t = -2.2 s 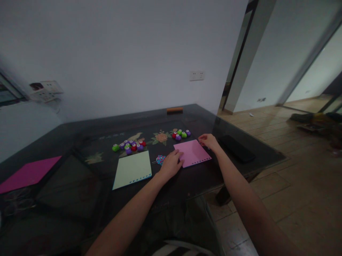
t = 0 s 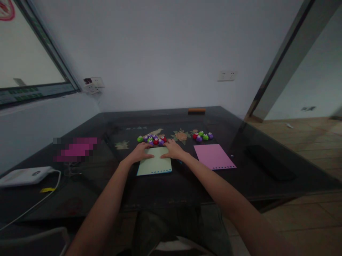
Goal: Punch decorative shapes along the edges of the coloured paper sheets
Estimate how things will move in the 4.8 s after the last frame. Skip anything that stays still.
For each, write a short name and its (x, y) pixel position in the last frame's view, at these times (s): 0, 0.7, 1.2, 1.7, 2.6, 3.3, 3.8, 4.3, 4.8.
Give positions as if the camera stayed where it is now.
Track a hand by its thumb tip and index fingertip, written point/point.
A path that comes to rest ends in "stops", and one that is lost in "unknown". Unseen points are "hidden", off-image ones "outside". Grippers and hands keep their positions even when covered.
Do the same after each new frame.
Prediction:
pale green paper sheet: (155, 161) (155, 160) (153, 158) (161, 143) (162, 132) (172, 122) (184, 127) stops
purple craft punch: (151, 144) (151, 144) (151, 144) (151, 144) (151, 144) (151, 144) (151, 144) (146, 141) (162, 142)
left hand: (154, 156)/(154, 147) (153, 155)/(152, 148) (149, 146)/(148, 141) (154, 146)/(153, 148) (155, 141)/(155, 144) (144, 140)/(145, 141) (154, 143)/(150, 143) (152, 143)/(146, 142) (168, 144)/(166, 138)
right hand: (161, 158)/(163, 147) (163, 155)/(164, 145) (163, 149)/(164, 148) (171, 135)/(171, 134) (170, 142)/(171, 143) (175, 133)/(175, 135) (185, 140)/(184, 139) stops

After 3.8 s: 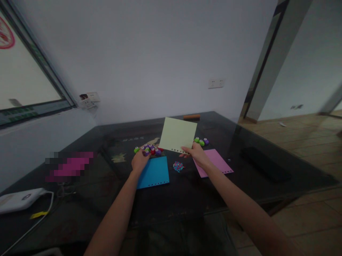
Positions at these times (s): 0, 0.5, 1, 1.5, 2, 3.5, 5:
purple craft punch: (146, 153) (143, 152) (159, 152) (173, 155) stops
left hand: (151, 153)/(146, 153) (149, 153)/(143, 153) (164, 154)/(162, 147) (171, 154)/(171, 152) (172, 154)/(173, 153) (173, 156)/(173, 150) (172, 155)/(171, 153)

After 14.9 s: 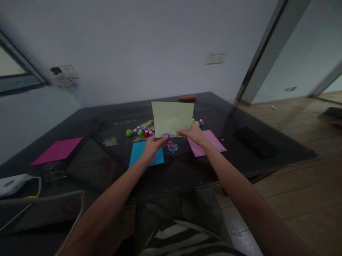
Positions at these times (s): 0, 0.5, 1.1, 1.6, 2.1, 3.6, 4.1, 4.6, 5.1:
pale green paper sheet: (173, 119) (174, 118) (178, 114) (179, 113) (207, 100) (216, 109) (200, 125) (203, 131) (205, 139)
purple craft punch: (167, 136) (167, 136) (169, 140) (169, 138) (167, 138) hidden hidden (184, 121) (184, 121)
left hand: (168, 137)/(168, 136) (169, 138)/(169, 136) (172, 144)/(171, 136) (171, 141)/(170, 135) (169, 139)/(170, 133) (184, 118)/(184, 117) (183, 132)/(183, 131) (189, 137)/(189, 131) (189, 142)/(192, 139)
right hand: (177, 132)/(177, 128) (178, 131)/(178, 127) (180, 128)/(181, 122) (181, 126)/(182, 121) (204, 117)/(205, 112) (213, 122)/(211, 120) (208, 127)/(205, 126) (210, 127)/(210, 124) (210, 132)/(210, 128)

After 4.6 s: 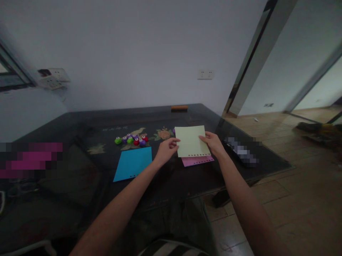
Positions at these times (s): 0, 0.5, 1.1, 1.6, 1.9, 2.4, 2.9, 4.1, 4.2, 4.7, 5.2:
pale green paper sheet: (192, 142) (194, 149) (194, 151) stops
left hand: (178, 147)/(179, 140) (178, 151)/(181, 148) (183, 160)/(184, 152) (182, 160)/(184, 153) (182, 160)/(184, 153) (184, 161)/(185, 153) (183, 160)/(185, 153) (126, 147)/(128, 143) (126, 148)/(128, 144) (131, 160)/(132, 149) (131, 160)/(132, 149)
right hand: (199, 137)/(199, 134) (199, 141)/(199, 138) (200, 144)/(199, 140) (203, 145)/(201, 140) (203, 144)/(202, 141) (203, 144)/(202, 141) (203, 143)/(201, 141) (164, 140)/(161, 139) (155, 142)/(153, 142) (144, 157)/(148, 147) (145, 157)/(146, 147)

